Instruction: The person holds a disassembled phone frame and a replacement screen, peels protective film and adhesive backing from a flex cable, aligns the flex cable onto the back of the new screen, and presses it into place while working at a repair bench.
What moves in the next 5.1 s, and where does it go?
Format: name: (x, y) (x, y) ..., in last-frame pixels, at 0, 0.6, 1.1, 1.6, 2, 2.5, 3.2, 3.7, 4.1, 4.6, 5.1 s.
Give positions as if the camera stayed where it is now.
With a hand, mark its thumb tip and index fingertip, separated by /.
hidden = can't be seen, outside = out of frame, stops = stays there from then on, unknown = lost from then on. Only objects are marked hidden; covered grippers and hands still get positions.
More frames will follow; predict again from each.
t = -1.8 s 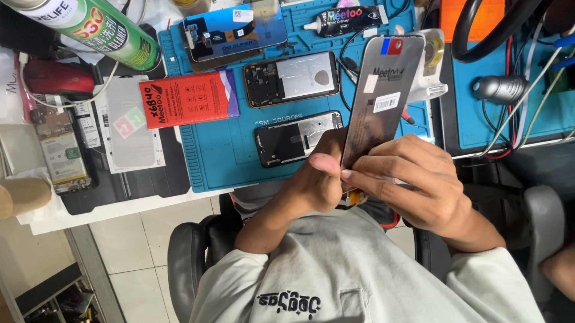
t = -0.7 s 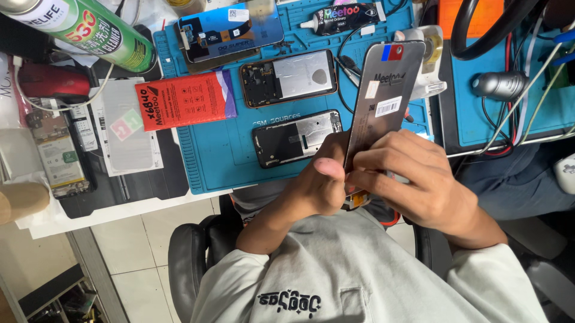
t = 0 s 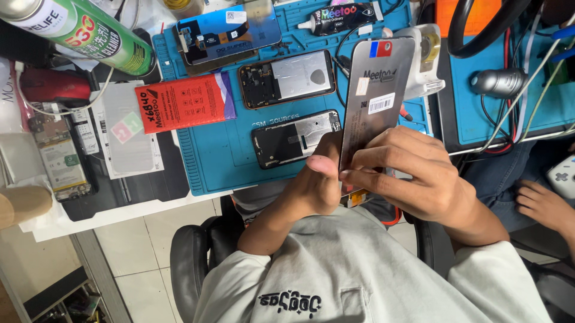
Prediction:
silver-backed replacement phone screen with flex cable: (376, 109) (389, 115) (418, 128) (394, 124) (343, 97) (368, 91) (327, 61) (342, 75) (353, 100) (347, 103) (346, 107)
small red adhesive backing film: (348, 188) (372, 191) (399, 207) (466, 256) (424, 100) (413, 86) stops
left hand: (344, 160)/(371, 149) (338, 152)/(371, 143) (341, 118)/(433, 126) (327, 116)/(426, 128) (292, 111)/(371, 88) (311, 105)/(398, 101) (282, 73)/(317, 36) (319, 124)/(330, 63) (336, 175)/(330, 78) (336, 175)/(321, 81) (340, 177)/(320, 83)
right hand: (360, 195)/(349, 171) (370, 188)/(368, 171) (371, 211)/(379, 197) (454, 203)/(451, 211) (419, 101)/(418, 91) (414, 125)/(431, 111) (361, 188)/(368, 183) (371, 163)/(384, 152) (356, 130)/(373, 115) (355, 115)/(379, 104) (346, 114)/(365, 101)

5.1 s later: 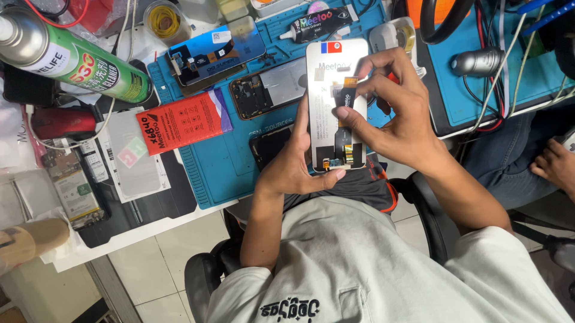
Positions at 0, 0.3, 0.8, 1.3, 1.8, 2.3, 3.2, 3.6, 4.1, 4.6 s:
silver-backed replacement phone screen with flex cable: (337, 105) (337, 105) (337, 106) (339, 106) (344, 105) (373, 109) (412, 117) (369, 102) (337, 99) (339, 103)
left hand: (341, 173)/(310, 87) (341, 174)/(309, 88) (338, 176)/(309, 91) (337, 177)/(311, 93) (337, 178)/(315, 91) (354, 176)/(351, 85) (380, 187)/(392, 93) (358, 179)/(337, 86) (336, 185)/(300, 90) (343, 185)/(301, 95)
right hand: (338, 111)/(354, 97) (338, 113)/(358, 101) (339, 115)/(357, 102) (347, 116)/(369, 105) (354, 114)/(377, 103) (382, 118)/(404, 108) (424, 128)/(441, 124) (383, 109)/(404, 103) (348, 102)/(368, 89) (350, 109)/(370, 95)

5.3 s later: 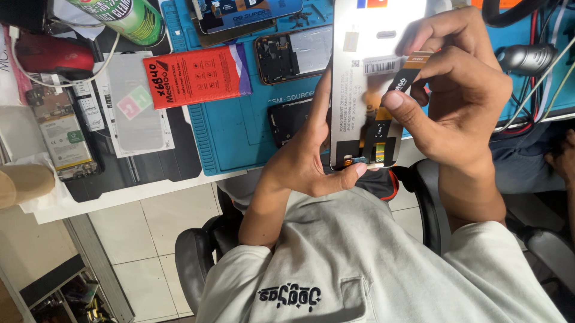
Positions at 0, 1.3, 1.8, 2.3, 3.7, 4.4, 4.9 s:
silver-backed replacement phone screen with flex cable: (373, 81) (370, 80) (366, 80) (366, 79) (356, 82) (361, 87) (362, 88)
left hand: (361, 170)/(332, 68) (357, 164)/(332, 69) (341, 162)/(335, 67) (356, 161)/(329, 69) (356, 146)/(324, 71) (360, 149)/(338, 70) (354, 153)/(334, 72)
right hand: (388, 96)/(410, 83) (379, 97)/(405, 81) (374, 94)/(397, 75) (373, 93)/(396, 75) (370, 72)/(387, 60) (371, 56)/(394, 18) (369, 53)/(392, 16)

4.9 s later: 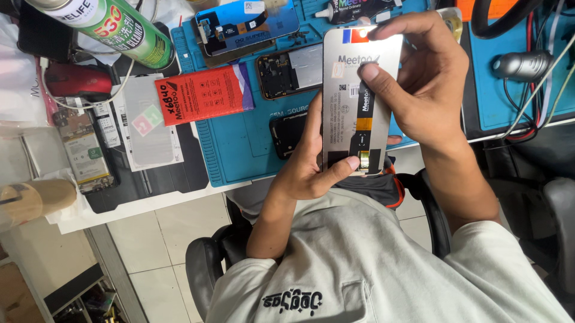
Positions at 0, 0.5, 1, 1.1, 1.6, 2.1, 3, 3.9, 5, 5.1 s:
silver-backed replacement phone screen with flex cable: (358, 100) (349, 95) (342, 93) (342, 91) (339, 92) (342, 94) (338, 86) (340, 86) (330, 88) (329, 89)
left hand: (354, 162)/(331, 85) (354, 162)/(321, 81) (360, 148)/(319, 93) (361, 146)/(324, 89) (352, 159)/(307, 89) (348, 157)/(314, 88) (333, 125)/(313, 80) (334, 124)/(314, 82) (338, 151)/(301, 84) (345, 152)/(301, 84)
right hand: (362, 67)/(382, 33) (394, 87)/(413, 68) (347, 123)/(363, 89) (349, 119)/(365, 90) (356, 132)/(373, 119) (358, 125)/(363, 101) (358, 127)/(358, 116) (357, 119)/(360, 110) (346, 129)/(352, 117) (348, 134)/(353, 122)

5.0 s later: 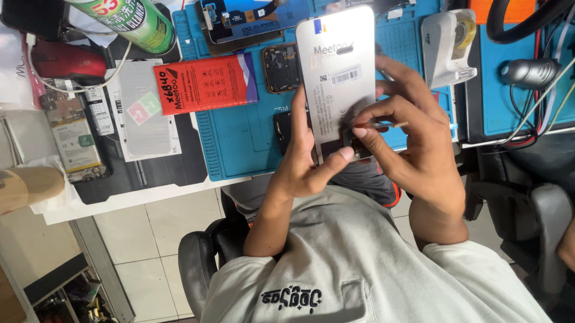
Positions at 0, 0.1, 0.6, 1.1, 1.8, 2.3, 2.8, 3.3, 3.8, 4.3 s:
silver-backed replacement phone screen with flex cable: (338, 85) (337, 86) (334, 84) (336, 86) (338, 89) (337, 90) (338, 90) (337, 88) (332, 81) (326, 83)
left hand: (342, 150)/(307, 79) (349, 151)/(308, 79) (346, 147)/(304, 74) (345, 150)/(306, 82) (346, 152)/(308, 85) (345, 152)/(310, 84) (346, 151)/(309, 85) (341, 137)/(317, 84) (338, 124)/(322, 79) (333, 114)/(315, 80)
right hand: (352, 128)/(360, 117) (355, 133)/(361, 121) (353, 140)/(357, 118) (351, 127)/(373, 94) (350, 124)/(361, 110) (348, 123)/(360, 108) (348, 122)/(362, 104) (347, 115)/(358, 99) (345, 124)/(396, 41) (335, 112)/(373, 36)

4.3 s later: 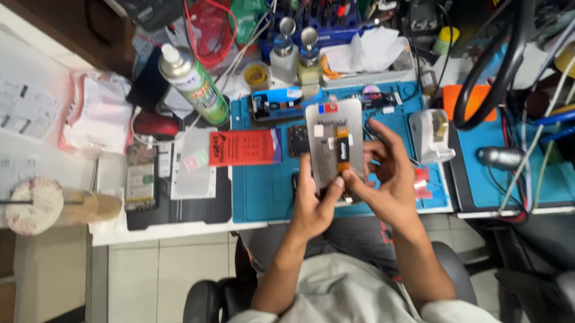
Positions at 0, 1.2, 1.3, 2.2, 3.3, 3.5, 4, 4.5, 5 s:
silver-backed replacement phone screen with flex cable: (336, 151) (334, 149) (334, 145) (333, 131) (327, 126) (329, 127) (331, 128) (336, 127) (337, 129)
left hand: (341, 176)/(328, 148) (341, 169)/(334, 144) (343, 165)/(334, 141) (335, 159)/(328, 139) (338, 166)/(312, 124) (338, 173)/(309, 122) (335, 179)/(308, 126) (330, 184)/(316, 123) (324, 187)/(317, 124)
right hand: (343, 173)/(372, 120) (406, 155)/(416, 145) (399, 152)/(408, 142) (342, 115)/(352, 103) (342, 165)/(348, 114) (342, 164)/(348, 113) (347, 172)/(352, 114) (350, 170)/(357, 119) (352, 172)/(357, 122)

